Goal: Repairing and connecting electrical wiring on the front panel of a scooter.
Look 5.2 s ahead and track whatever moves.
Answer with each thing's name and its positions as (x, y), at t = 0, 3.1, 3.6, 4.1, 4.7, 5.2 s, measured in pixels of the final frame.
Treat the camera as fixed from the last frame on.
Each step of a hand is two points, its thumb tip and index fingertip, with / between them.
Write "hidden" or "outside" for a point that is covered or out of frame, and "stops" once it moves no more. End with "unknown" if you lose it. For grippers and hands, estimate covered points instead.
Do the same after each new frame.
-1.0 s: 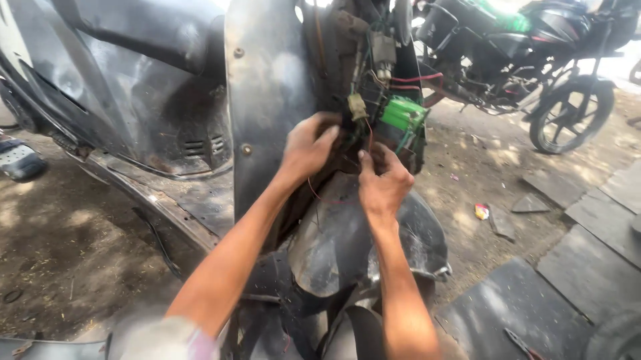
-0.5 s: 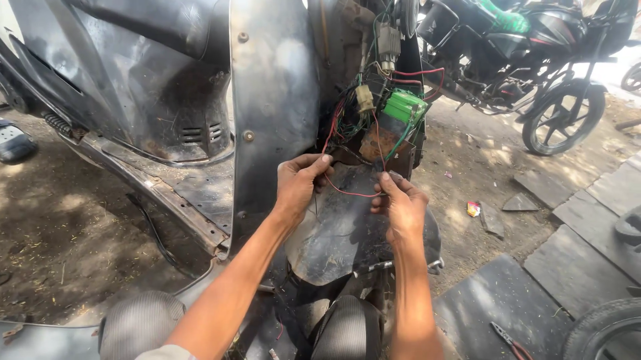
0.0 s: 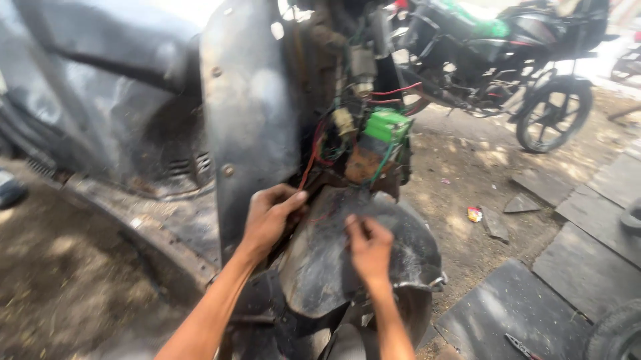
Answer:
orange electrical wire: (303, 182) hidden hidden hidden hidden (348, 169)
left hand: (304, 195)/(306, 201) (176, 171)/(177, 182) (100, 295)/(98, 309) (43, 342)/outside outside outside
right hand: (354, 217)/(350, 226) outside outside outside outside (450, 348)/(445, 341)

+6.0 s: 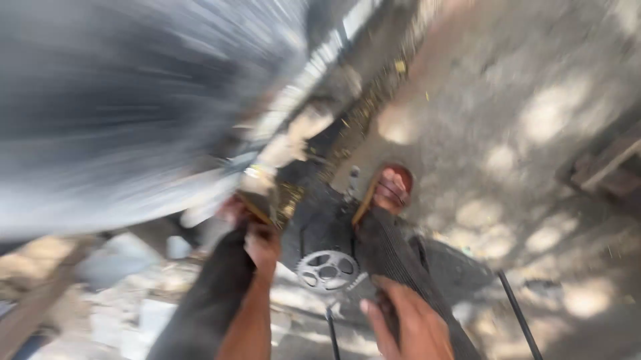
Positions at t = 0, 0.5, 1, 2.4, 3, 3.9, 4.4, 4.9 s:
keys on a metal ring: (298, 241) (348, 351) outside outside outside outside outside outside
left hand: (272, 229)/(267, 230) outside outside outside outside outside outside unknown
right hand: (368, 306)/(380, 280) (367, 328)/(363, 309) outside unknown

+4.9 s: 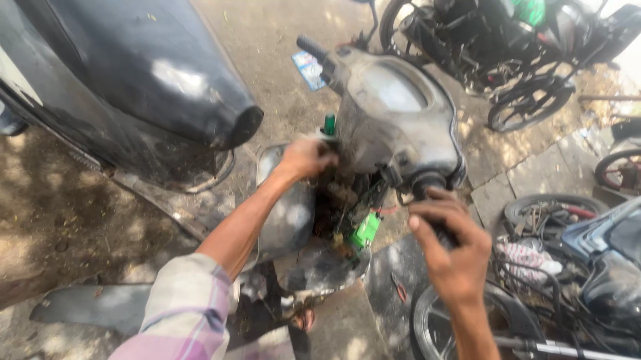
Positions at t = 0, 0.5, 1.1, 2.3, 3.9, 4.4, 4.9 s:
left hand: (333, 157)/(320, 149) (318, 101)/(321, 69) (327, 108)/(326, 100) (319, 105)/(321, 73) (328, 83)/(326, 87) unknown
right hand: (413, 218)/(412, 208) (418, 215)/(418, 209) (423, 211)/(423, 205) (429, 216)/(430, 209) (437, 231)/(440, 227) (437, 233)/(441, 231) (437, 227)/(440, 226)

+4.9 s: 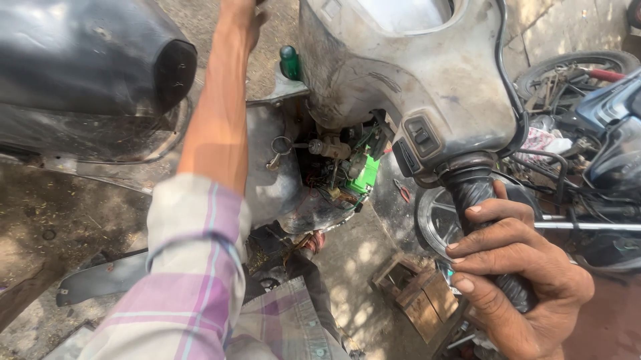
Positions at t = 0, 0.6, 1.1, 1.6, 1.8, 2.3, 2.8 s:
keys on a metal ring: (281, 146) (302, 153) (301, 152) (281, 147) stops
left hand: outside (311, 159)/(309, 152) (302, 159)/(302, 153) (247, 49)/(240, 55) (240, 14)/outside (275, 4)/outside (272, 19)/outside
right hand: (458, 268)/(463, 266) (471, 286)/(475, 278) (462, 285)/(469, 286) (462, 274)/(468, 277) (464, 278)/(469, 278) (445, 259)/(452, 252) (455, 261)/(461, 255)

